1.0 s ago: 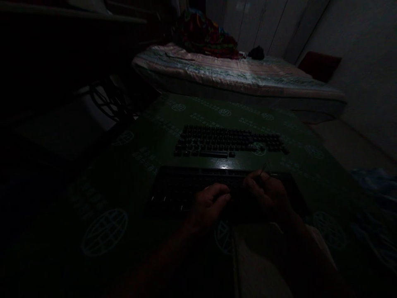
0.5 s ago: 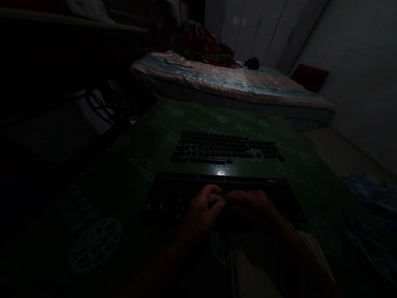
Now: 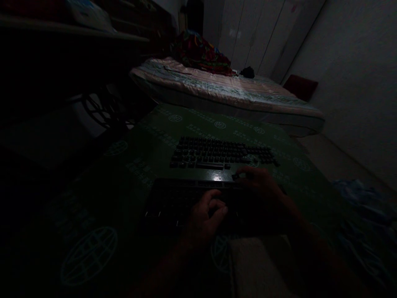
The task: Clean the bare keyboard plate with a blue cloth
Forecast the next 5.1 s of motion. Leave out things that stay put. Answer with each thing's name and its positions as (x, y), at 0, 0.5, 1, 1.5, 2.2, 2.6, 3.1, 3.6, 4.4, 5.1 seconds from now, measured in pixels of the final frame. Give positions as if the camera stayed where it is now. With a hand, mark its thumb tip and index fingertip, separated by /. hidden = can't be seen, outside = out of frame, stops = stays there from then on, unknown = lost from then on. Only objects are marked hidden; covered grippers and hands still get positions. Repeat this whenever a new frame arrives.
black keycap: (236, 176) (234, 167) stops
thin metal prying tool: hidden hidden hidden hidden hidden (260, 189) (255, 188) (251, 193) (253, 193) (265, 191)
left hand: (226, 207)/(222, 194) (225, 213)/(226, 204) (225, 215)/(226, 205) (226, 215)/(227, 205) (236, 227)/(238, 223) (241, 226)/(242, 222) (241, 224)/(241, 221) (241, 225)/(242, 222) (240, 225)/(243, 222) (237, 217)/(240, 223)
right hand: (239, 180)/(235, 178) (235, 168)/(234, 166) (235, 168)/(234, 165) (235, 167)/(235, 163) (267, 181)/(258, 194) (254, 186)/(255, 201) (254, 186)/(253, 185) (242, 190)/(242, 197) (242, 190)/(245, 203) (252, 197)/(249, 206)

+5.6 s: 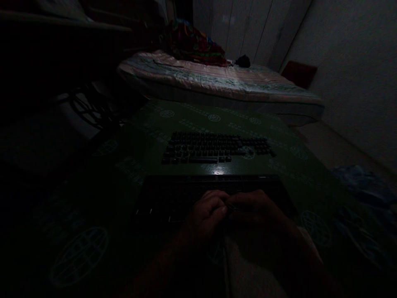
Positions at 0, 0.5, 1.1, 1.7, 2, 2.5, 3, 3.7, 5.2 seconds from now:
black keycap: (228, 204) (236, 190) (234, 160) stops
thin metal prying tool: hidden hidden hidden hidden hidden hidden (262, 174) (262, 182) (260, 184)
left hand: (224, 208)/(227, 217) (225, 207)/(230, 197) (226, 214)/(233, 207) (226, 215)/(233, 209) (226, 216)/(233, 208) (226, 216)/(233, 208) (228, 216)/(234, 209) (229, 223)/(235, 217) (238, 215)/(243, 210)
right hand: (231, 216)/(223, 208) (237, 190)/(233, 189) (236, 160)/(234, 158) (234, 160)/(233, 158) (234, 160)/(232, 158) (234, 160)/(231, 158) (267, 147)/(257, 161) (252, 176)/(249, 191) (248, 176)/(249, 195)

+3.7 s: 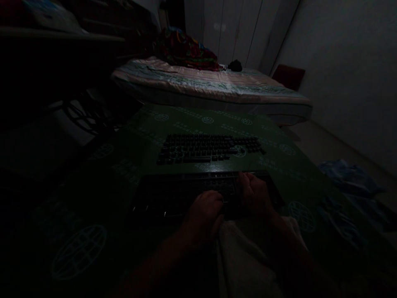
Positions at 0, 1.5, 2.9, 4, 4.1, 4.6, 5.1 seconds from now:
left hand: (220, 217)/(226, 211) (229, 209)/(234, 205) (227, 200)/(229, 193) (228, 205)/(231, 199) stops
right hand: (240, 172)/(238, 187) (236, 172)/(238, 190) (236, 161)/(235, 159) (233, 159)/(231, 156) stops

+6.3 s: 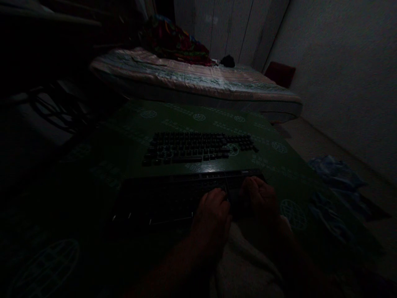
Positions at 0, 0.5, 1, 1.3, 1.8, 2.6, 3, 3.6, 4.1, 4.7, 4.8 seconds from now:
thin metal prying tool: (257, 183) (251, 184) (242, 200) (240, 202) (243, 201) (247, 188) (247, 186) (251, 185) (241, 202) (241, 194) (241, 194)
left hand: (228, 216)/(232, 209) (229, 213)/(236, 202) (233, 211)/(236, 204) (234, 211)/(235, 204) (234, 211)/(238, 204) (233, 212)/(236, 205) (229, 215)/(236, 202) (233, 211)/(236, 204) (234, 212)/(236, 204) (228, 215)/(237, 201) (230, 214)/(237, 202)
right hand: (246, 176)/(244, 192) (242, 179)/(242, 194) (243, 195)/(243, 203) (243, 200)/(243, 205) (252, 196)/(252, 204) (241, 185)/(243, 196) (237, 180)/(238, 194) (242, 179)/(243, 195) (242, 203)/(245, 206) (234, 197)/(245, 209) (235, 196)/(245, 206)

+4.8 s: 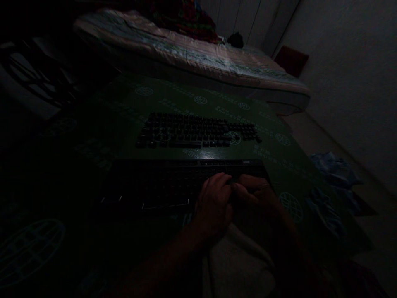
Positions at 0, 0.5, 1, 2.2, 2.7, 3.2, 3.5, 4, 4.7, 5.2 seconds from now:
thin metal prying tool: (241, 185) (243, 184) (244, 186) (247, 193) (246, 191) (247, 189) (247, 186) (253, 183) (263, 175) hidden
left hand: (227, 203)/(235, 192) (230, 201)/(236, 193) (231, 202)/(237, 192) (233, 197)/(235, 197) (234, 199)/(238, 194) (235, 199)/(237, 193) (234, 201)/(238, 191) (236, 200)/(240, 194) (234, 200)/(238, 194) (231, 191)/(235, 187)
right hand: (234, 186)/(244, 197) (237, 183)/(246, 195) (236, 186)/(242, 195) (246, 197)/(246, 197) (244, 199)/(244, 199) (239, 192)/(248, 200) (240, 188)/(244, 192) (246, 183)/(248, 196) (258, 174)/(254, 187) (249, 185)/(241, 187)

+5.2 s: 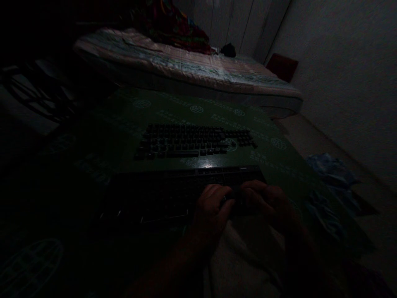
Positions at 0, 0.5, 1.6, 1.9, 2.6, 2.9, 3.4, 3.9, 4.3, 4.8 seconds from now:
black keycap: hidden (228, 196) (240, 153) (234, 149) stops
left hand: (231, 200)/(235, 195) (232, 204)/(229, 190) (228, 197)/(223, 186) (228, 200)/(225, 189) (228, 201)/(228, 192) (227, 202)/(228, 192) (228, 203)/(228, 192) (228, 202)/(229, 191) (231, 204)/(237, 198) (234, 208)/(240, 201)
right hand: (247, 192)/(240, 194) (238, 200)/(229, 202) (241, 157)/(240, 154) (236, 153)/(232, 150) (233, 153)/(231, 151) (233, 153)/(230, 150) (233, 153)/(230, 150) (246, 136)/(240, 146) (273, 162)/(263, 177) (248, 180)/(248, 193)

